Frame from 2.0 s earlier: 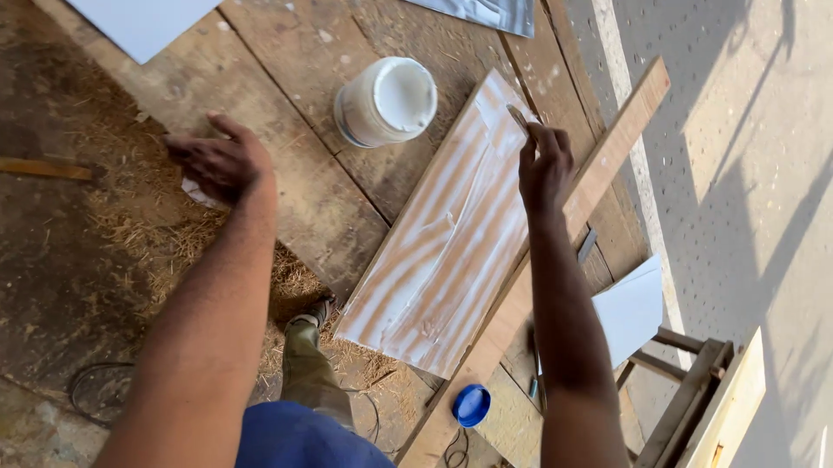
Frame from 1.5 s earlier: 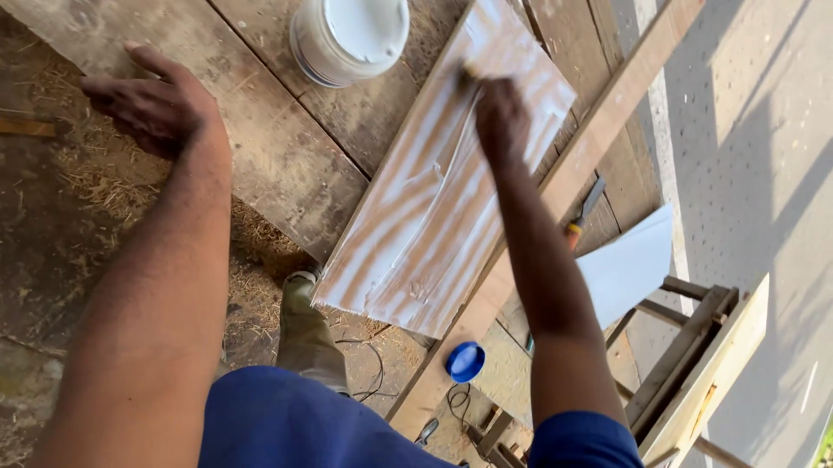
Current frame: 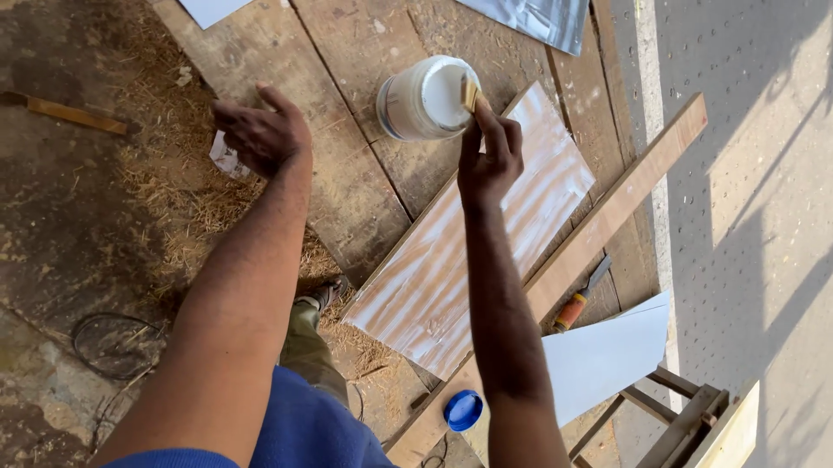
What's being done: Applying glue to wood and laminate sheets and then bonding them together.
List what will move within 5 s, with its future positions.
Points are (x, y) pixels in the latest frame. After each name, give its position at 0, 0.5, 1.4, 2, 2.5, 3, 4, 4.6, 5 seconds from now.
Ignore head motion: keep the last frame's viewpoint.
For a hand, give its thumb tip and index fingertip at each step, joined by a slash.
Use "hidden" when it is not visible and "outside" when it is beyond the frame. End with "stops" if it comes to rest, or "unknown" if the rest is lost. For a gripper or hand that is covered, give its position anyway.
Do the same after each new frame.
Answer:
flat glue spreader: (469, 92) (498, 134) (444, 69) outside stops
white laminate sheet with glue-streaked back: (540, 20) (540, 20) (540, 20) outside outside outside outside outside (639, 42)
left hand: (256, 82)/(205, 101) (263, 81)/(214, 97) (291, 125)/(243, 127) (40, 208)/(23, 211) (89, 188)/(107, 196) (97, 221)/(111, 237) (149, 243)/(151, 255) (140, 247)/(142, 260) (200, 105)/(192, 108)
right hand: (474, 118)/(480, 101) (508, 153)/(507, 140) (403, 97)/(414, 75) outside outside (394, 15)/outside (404, 5)/outside outside unknown

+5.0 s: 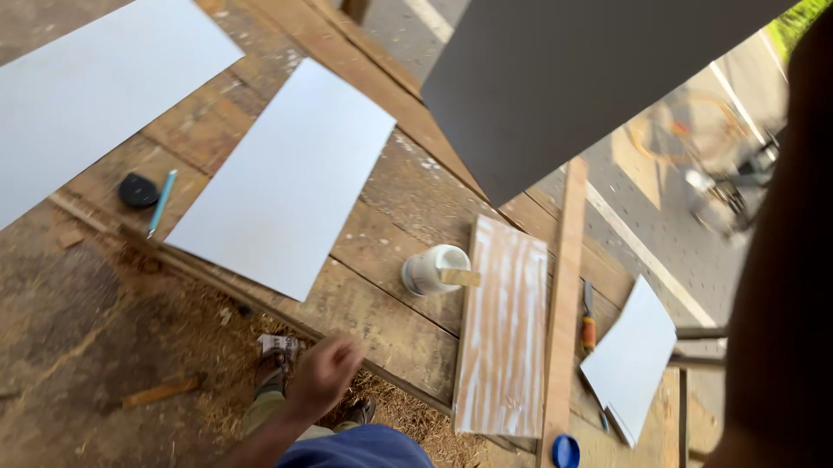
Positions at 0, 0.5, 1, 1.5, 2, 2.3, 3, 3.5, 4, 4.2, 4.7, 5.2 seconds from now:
white laminate sheet with glue-streaked back: (536, 179) (732, 323) (720, 415) (610, 363) (525, 302) (510, 303) (532, 285) (519, 287) (515, 293) (508, 296) (506, 302) (504, 303)
left hand: (354, 353)/(345, 356) (532, 317)/(525, 332) (543, 271)/(530, 264) (544, 244)/(536, 237) (507, 249)/(505, 244) (500, 253)/(503, 250) (482, 299)/(503, 298) (480, 287)/(499, 278) (473, 289)/(492, 278) (472, 264)/(483, 236) (481, 261)/(472, 231) (480, 259)/(474, 232)

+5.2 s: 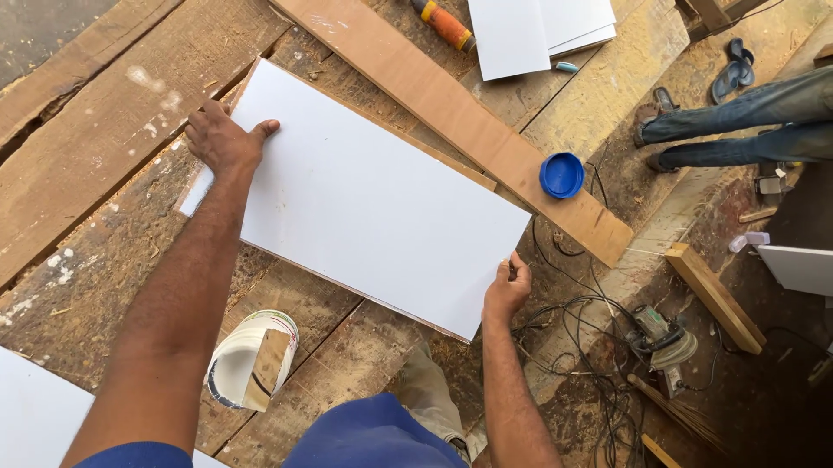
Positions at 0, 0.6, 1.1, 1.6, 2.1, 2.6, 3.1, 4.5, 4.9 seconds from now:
rectangular plywood board: (242, 86) hidden hidden hidden hidden hidden hidden hidden (356, 194)
white laminate sheet with glue-streaked back: (362, 199) (345, 197) (363, 205) (389, 216) (379, 220) (386, 207) (383, 211) (356, 188) (368, 201)
left hand: (281, 125)/(225, 112) (260, 127)/(206, 113) (370, 240)/(363, 237) (443, 295)/(409, 307) (426, 294)/(414, 306) (428, 287)/(416, 299) (429, 292)/(423, 301) (378, 248)/(342, 277) (418, 273)/(377, 301)
right hand: (504, 263)/(510, 255) (495, 259)/(502, 250) (518, 201)/(527, 185) (497, 199)/(499, 188) (494, 202)/(499, 192) (506, 190)/(508, 180) (505, 187)/(497, 181) (414, 209)/(391, 168) (486, 274)/(453, 244)

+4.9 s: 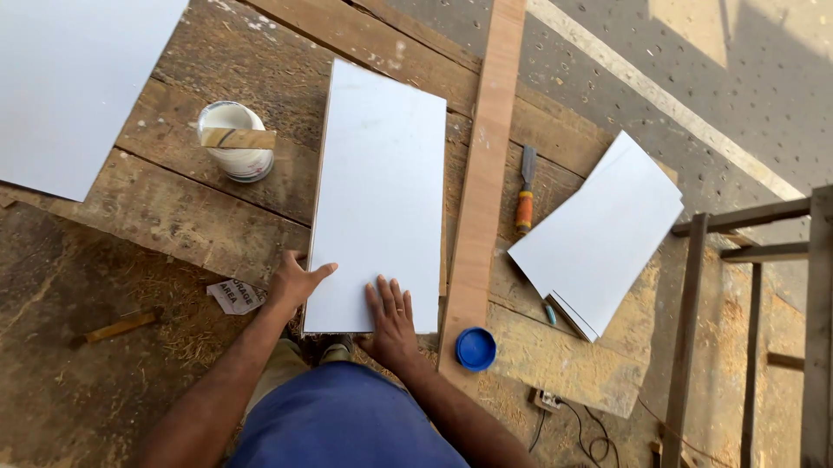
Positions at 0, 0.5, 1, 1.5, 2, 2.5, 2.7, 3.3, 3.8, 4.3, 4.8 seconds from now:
rectangular plywood board: (377, 202) (453, 165) (516, 217) (414, 192) (392, 196) stops
white laminate sheet with glue-streaked back: (379, 202) (469, 164) hidden hidden hidden hidden hidden hidden hidden hidden hidden
left hand: (336, 267)/(294, 254) (393, 262)/(387, 246) (429, 242)/(428, 252) (370, 252)/(359, 239) (328, 253)/(288, 218) (276, 305)/(245, 289) (248, 310)/(215, 300) (237, 341)/(200, 330) (216, 381)/(174, 378) (221, 359)/(185, 353) (147, 368)/(125, 375)
right hand: (354, 339)/(372, 283) (439, 303)/(470, 262) (532, 300)/(545, 287) (442, 293)/(443, 292) (422, 329)/(419, 339) (444, 318)/(445, 311) (478, 313)/(482, 304) (511, 302)/(472, 275) (502, 304)/(471, 300) (297, 230)/(283, 192) (278, 133)/(256, 119)

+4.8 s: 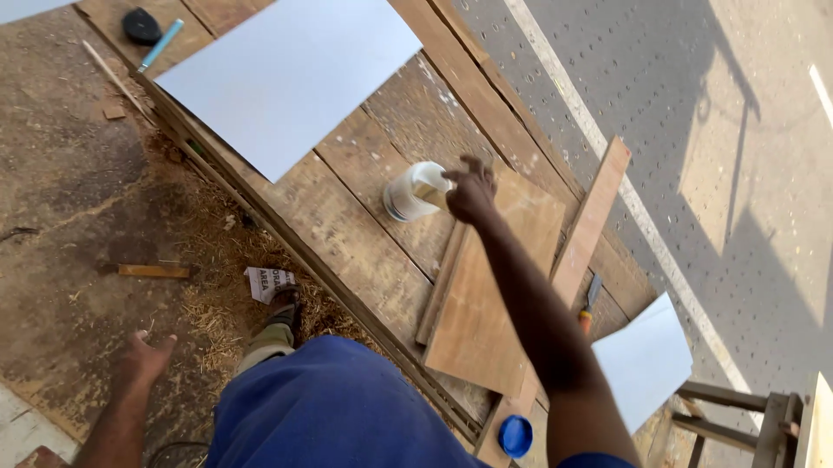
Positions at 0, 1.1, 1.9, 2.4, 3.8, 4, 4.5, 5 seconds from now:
white laminate sheet with printed grey back: (289, 78) (289, 78) (289, 78) hidden (256, 50) (244, 28) (408, 111) (606, 211)
left hand: (178, 334)/(142, 331) (193, 305)/(167, 297) (209, 281)/(175, 280) (261, 291)/(236, 283) (152, 97)/(155, 115) (166, 38)/(170, 68) unknown
right hand: (455, 192)/(439, 172) (403, 174)/(428, 192) (514, 362)/(525, 359) (565, 455)/(571, 461) (540, 362)/(547, 359) (517, 381)/(521, 380) (511, 399)/(521, 402) (564, 355)/(568, 326)

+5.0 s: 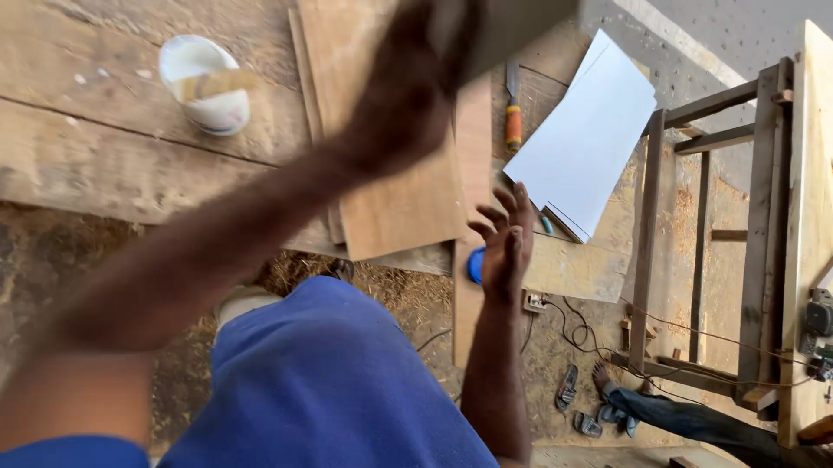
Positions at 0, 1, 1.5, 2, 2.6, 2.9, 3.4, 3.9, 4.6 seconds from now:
flat glue spreader: (219, 85) (219, 85) (219, 85) (219, 85) (219, 85) (219, 85) (218, 106) (346, 146) (404, 222)
white glue jar: (206, 86) (206, 86) (206, 86) (206, 86) (206, 86) (206, 86) (231, 101) (244, 70) (336, 74)
rectangular plywood board: (391, 162) (391, 162) (387, 141) (364, 111) stops
white laminate sheet with printed grey back: (508, 32) (505, 190) (503, 172) (472, 165) (429, 146) (424, 139) (389, 106) stops
left hand: (438, 60)/outside (414, 89)/(410, 45) (376, 23)/(357, 22) (341, 180)/(327, 173) (267, 220)/(231, 208) (237, 199)/(180, 161) (258, 162)/(201, 75) (257, 123)/(227, 46) (288, 97)/(343, 25)
right hand: (512, 223)/(521, 181) (561, 290)/(552, 282) (552, 274)/(552, 260) (511, 271)/(502, 257) (496, 249)/(484, 259) (492, 240)/(494, 234) (255, 136)/(223, 96) (343, 164)/(350, 150) (398, 235)/(408, 227)

